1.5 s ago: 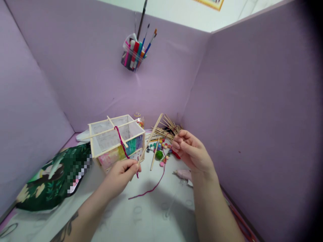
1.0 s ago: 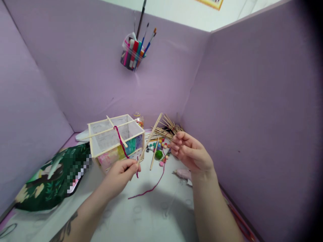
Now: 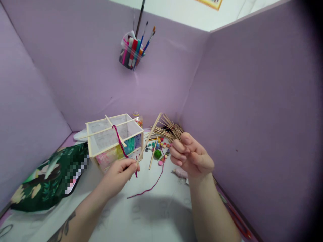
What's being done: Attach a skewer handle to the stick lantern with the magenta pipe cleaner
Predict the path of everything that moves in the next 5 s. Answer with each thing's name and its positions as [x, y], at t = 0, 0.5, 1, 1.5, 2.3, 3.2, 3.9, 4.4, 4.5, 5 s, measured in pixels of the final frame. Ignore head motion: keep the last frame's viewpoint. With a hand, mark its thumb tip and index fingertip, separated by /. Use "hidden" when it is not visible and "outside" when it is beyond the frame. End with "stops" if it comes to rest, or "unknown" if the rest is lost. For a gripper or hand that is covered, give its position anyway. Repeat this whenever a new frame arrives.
wooden skewer handle: [149, 138] [148, 138] [149, 138] [149, 138] [143, 133] [149, 146] [155, 148] stops
pink hot glue gun: [181, 173] [181, 173] [181, 173] [181, 173] [181, 173] [198, 165] [179, 163] [170, 164] stops
left hand: [139, 163]/[138, 174] [139, 164]/[137, 175] [139, 164]/[138, 174] [139, 164]/[138, 174] [131, 160]/[129, 169] [131, 162]/[131, 170] [134, 163]/[134, 168] stops
right hand: [194, 156]/[190, 146] [191, 158]/[192, 146] [197, 169]/[195, 155] [193, 166]/[192, 153] [187, 144]/[181, 140] [198, 174]/[200, 168] [176, 171]/[173, 165] [170, 173]/[167, 172] [170, 174]/[168, 174] [169, 174]/[171, 177]

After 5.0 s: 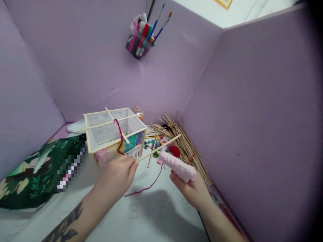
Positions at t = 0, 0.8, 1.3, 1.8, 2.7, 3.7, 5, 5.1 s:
wooden skewer handle: [158, 149] [159, 149] [160, 151] [160, 153] [161, 149] [151, 138] [158, 116] [154, 117]
pink hot glue gun: [178, 167] [190, 164] [199, 161] [207, 160] [203, 163] [186, 171] [189, 176] [189, 176]
magenta pipe cleaner: [122, 137] [122, 137] [121, 138] [121, 138] [121, 137] [122, 137] [82, 129] [90, 128]
left hand: [135, 162]/[135, 168] [136, 163]/[135, 169] [136, 164]/[136, 170] [137, 165]/[136, 171] [139, 164]/[138, 172] [139, 164]/[135, 175] [34, 138]/[39, 144] [64, 132]/[65, 137]
right hand: [172, 174]/[174, 178] [180, 170]/[177, 165] [189, 166]/[186, 159] [195, 165]/[192, 157] [193, 169]/[193, 168] [190, 172]/[194, 175] [166, 135]/[159, 138] [162, 133]/[155, 134]

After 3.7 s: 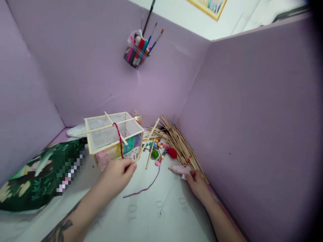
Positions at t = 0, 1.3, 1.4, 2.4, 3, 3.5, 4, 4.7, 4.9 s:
wooden skewer handle: [148, 140] [154, 120] [150, 120] [128, 126] [128, 127] [129, 128] [127, 128] [129, 127] [130, 127]
magenta pipe cleaner: [121, 140] [83, 133] [91, 132] [105, 122] [107, 122] [108, 121] [109, 115] [122, 119] [123, 119]
left hand: [137, 164]/[133, 176] [43, 141]/[45, 147] [69, 135]/[68, 140] [100, 117]/[104, 119] [103, 116]/[108, 118] [107, 114]/[111, 116] [110, 106]/[115, 101] [144, 109]/[146, 108] [134, 101]/[132, 105]
right hand: [186, 172]/[190, 175] [161, 137]/[155, 139] [158, 135]/[151, 136] [145, 133]/[143, 135] stops

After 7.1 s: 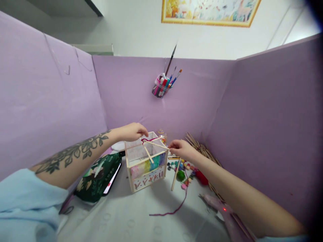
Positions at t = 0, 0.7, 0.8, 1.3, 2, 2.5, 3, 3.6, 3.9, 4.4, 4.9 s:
magenta pipe cleaner: [149, 140] [151, 141] [151, 142] [152, 142] [158, 139] [159, 138] [156, 139] [152, 141] [141, 147] [141, 153] [139, 130]
left hand: [142, 135]/[148, 138] [158, 126]/[154, 141] [159, 126]/[154, 140] [144, 140]/[143, 141] [149, 145]/[146, 149] [151, 144]/[148, 148] [146, 143]/[147, 145] [147, 152]/[148, 149] [137, 170]/[140, 170] [141, 184]/[146, 179] [149, 106]/[147, 110]
right hand: [171, 150]/[169, 151] [171, 149]/[168, 149] [171, 149]/[168, 149] [171, 147]/[169, 148] [169, 146]/[169, 144] [169, 146]/[169, 144] [169, 147]/[169, 144] [169, 148]/[169, 145] [170, 147]/[170, 145] [171, 148]/[171, 149] [172, 148]/[169, 149]

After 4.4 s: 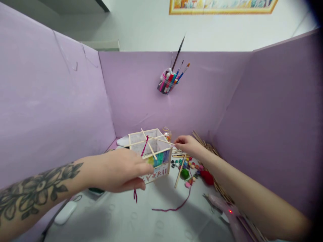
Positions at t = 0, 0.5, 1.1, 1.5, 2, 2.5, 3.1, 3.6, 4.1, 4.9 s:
wooden skewer handle: [162, 141] [162, 141] [160, 141] [160, 141] [160, 143] [159, 138] [157, 136] stops
stick lantern with painted panels: [151, 156] [151, 156] [151, 156] [151, 156] [145, 157] [145, 158] [142, 154] [141, 156] [141, 160] [141, 160]
magenta pipe cleaner: [144, 149] [142, 126] [153, 117] [155, 120] [152, 134] [145, 133] [145, 133] [145, 133] [145, 133] [142, 134]
left hand: [143, 179]/[148, 174] [153, 101]/[152, 106] [167, 95]/[162, 94] [169, 108]/[163, 104] [169, 127]/[170, 122] [136, 126]/[138, 128] [160, 156]/[157, 152] [172, 145]/[161, 133] [170, 139]/[159, 130] [167, 138]/[158, 133]
right hand: [175, 146]/[175, 147] [176, 146]/[173, 147] [176, 146]/[172, 146] [177, 145]/[172, 145] [177, 147]/[172, 146] [173, 142]/[169, 142] [169, 139]/[167, 140] [168, 136]/[163, 136] [168, 138]/[163, 136] [168, 139]/[164, 136]

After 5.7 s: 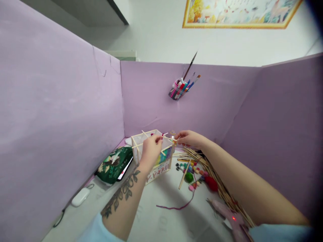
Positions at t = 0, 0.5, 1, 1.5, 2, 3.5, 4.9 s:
wooden skewer handle: [169, 139] [165, 140] [164, 141] [164, 140] [164, 141] [164, 139] [163, 137]
magenta pipe cleaner: [161, 138] [142, 142] [143, 143] [151, 140] [157, 128] stops
left hand: [162, 140]/[163, 139] [140, 142]/[140, 142] [132, 152]/[131, 156] [146, 145]/[145, 148] [158, 119]/[156, 121] [163, 126]/[162, 123] [165, 126]/[164, 123]
right hand: [177, 143]/[175, 140] [177, 147]/[176, 145] [176, 147]/[174, 147] [178, 146]/[172, 146] [179, 145]/[172, 144] [179, 141]/[172, 141] [176, 140]/[172, 139]

